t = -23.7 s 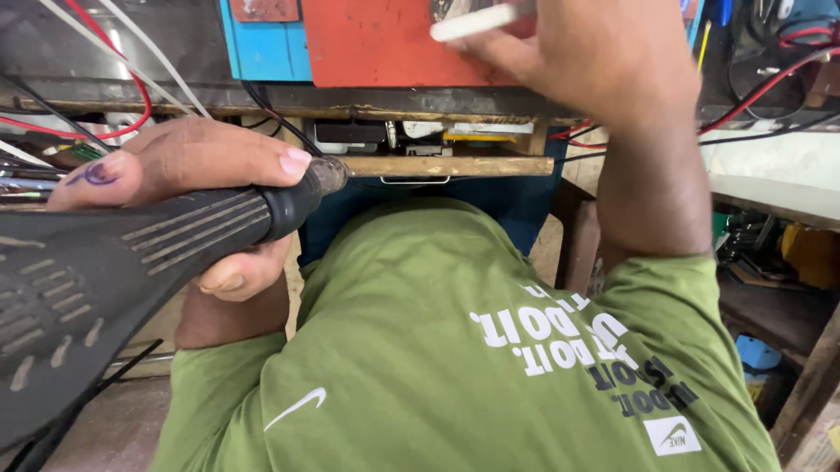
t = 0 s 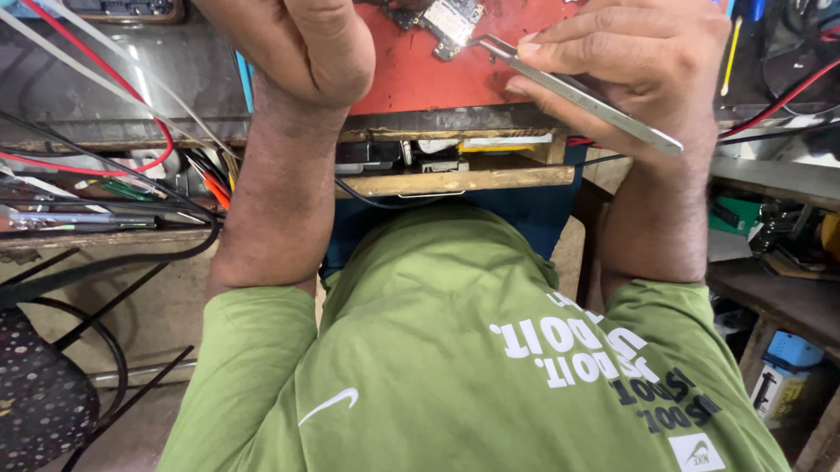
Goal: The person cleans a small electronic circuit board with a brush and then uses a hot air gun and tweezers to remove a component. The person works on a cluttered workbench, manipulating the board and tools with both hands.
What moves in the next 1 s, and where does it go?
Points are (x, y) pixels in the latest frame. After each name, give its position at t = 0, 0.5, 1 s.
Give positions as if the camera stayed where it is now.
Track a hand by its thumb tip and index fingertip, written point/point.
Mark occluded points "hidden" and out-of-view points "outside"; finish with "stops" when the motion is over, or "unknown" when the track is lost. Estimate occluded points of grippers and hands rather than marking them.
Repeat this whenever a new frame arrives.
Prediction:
black hot air gun: hidden (138, 59) (28, 288)
metal tweezers: (580, 96) (446, 128) (265, 234)
right hand: (527, 83)/(538, 60) (394, 137)/(398, 109) (234, 260)/(219, 243)

